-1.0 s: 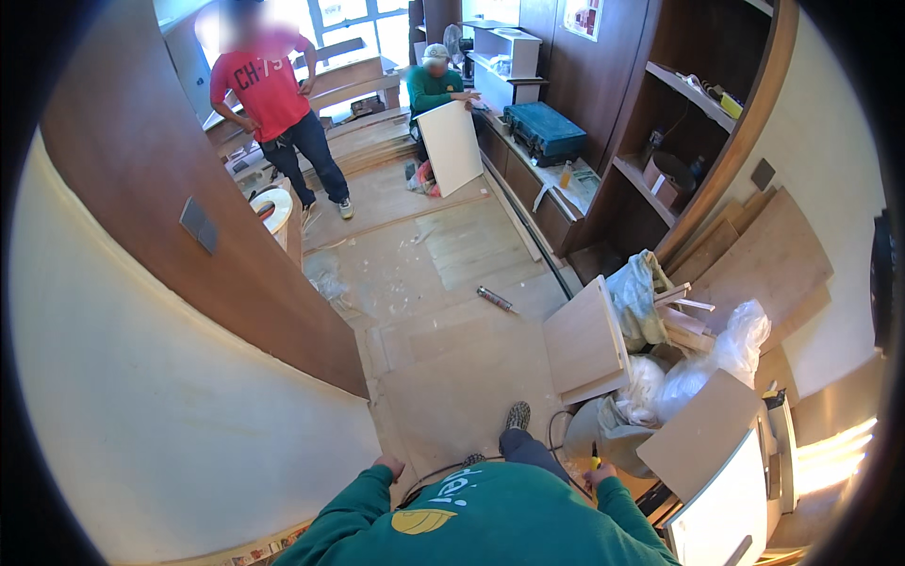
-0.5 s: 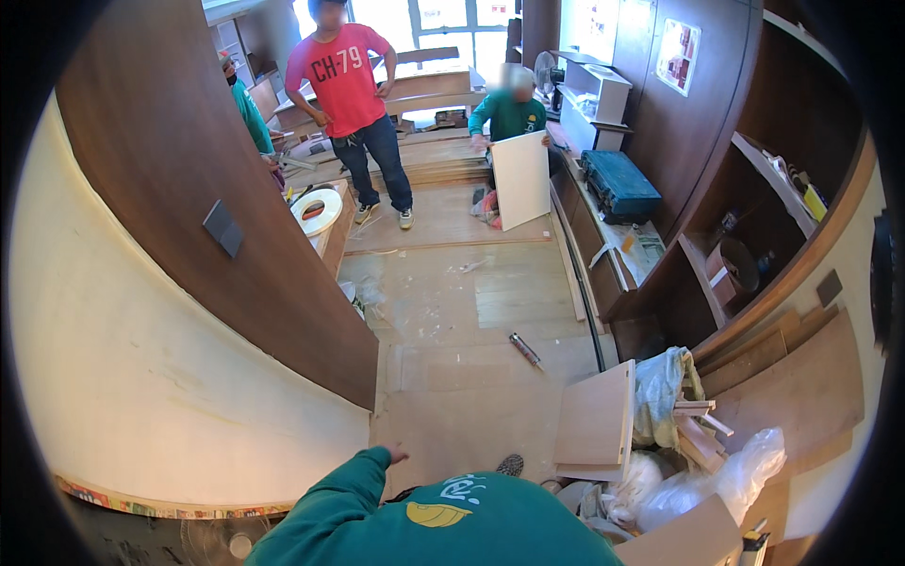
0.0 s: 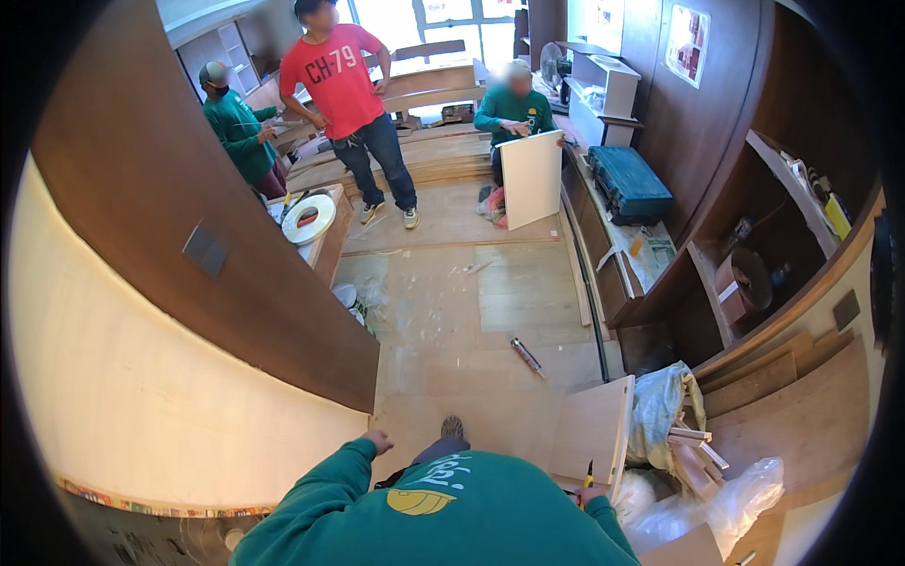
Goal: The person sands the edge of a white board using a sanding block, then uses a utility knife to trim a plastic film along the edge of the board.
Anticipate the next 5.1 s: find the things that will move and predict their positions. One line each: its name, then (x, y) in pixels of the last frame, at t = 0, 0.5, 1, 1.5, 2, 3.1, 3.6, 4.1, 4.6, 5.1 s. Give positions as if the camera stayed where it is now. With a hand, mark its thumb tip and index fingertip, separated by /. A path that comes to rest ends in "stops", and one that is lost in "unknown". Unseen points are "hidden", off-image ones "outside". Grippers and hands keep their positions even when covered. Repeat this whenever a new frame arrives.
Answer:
yellow and black utility knife: (588, 480) (591, 466) (592, 403) (572, 310) (577, 236) (580, 192) (584, 182) (580, 196) (590, 194) (591, 211)
left hand: (396, 444)/(388, 436) (416, 393)/(411, 390) (430, 334)/(432, 321) (384, 362)/(379, 363) (422, 281)/(421, 283) (452, 228)/(448, 235) (462, 213)/(458, 222) (475, 211)/(469, 221) (484, 207)/(478, 217) (484, 201)/(482, 209)
right hand: (575, 493)/(576, 495) (578, 480)/(581, 478) (580, 418)/(585, 419) (568, 320)/(576, 327) (580, 249)/(586, 254) (580, 194)/(582, 196) (579, 184)/(581, 185) (581, 189)/(581, 191) (585, 198)/(586, 198) (588, 212)/(593, 216)

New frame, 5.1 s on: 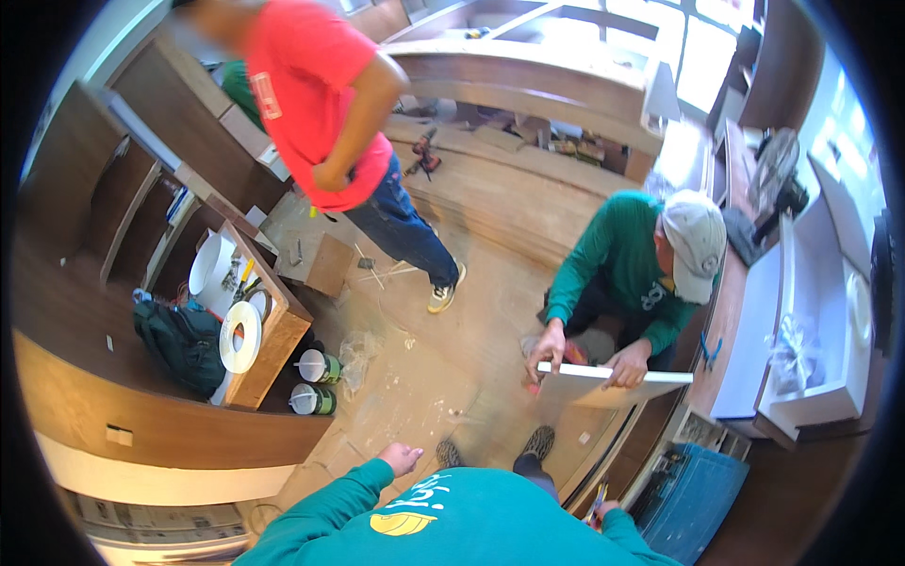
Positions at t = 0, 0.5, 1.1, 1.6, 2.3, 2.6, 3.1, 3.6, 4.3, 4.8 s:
yellow and black utility knife: (600, 499) (594, 485) (557, 457) (543, 448) (524, 436) (528, 448) (448, 409) hidden hidden (231, 499)
left hand: (419, 458)/(414, 459) (336, 491)/(372, 470) (347, 480)/(370, 463) (357, 527)/(355, 533) (402, 560)/(400, 558) (400, 565)/(401, 562) (371, 559)/(375, 558) outside (373, 562)/(386, 564) outside
right hand: (594, 500)/(593, 508) (584, 505)/(584, 509) (556, 476)/(562, 478) (570, 472)/(575, 473) (535, 435)/(542, 444) (534, 448)/(545, 453) (463, 410)/(469, 406) (349, 421)/(353, 416) (278, 446)/(281, 441) (236, 499)/(234, 494)

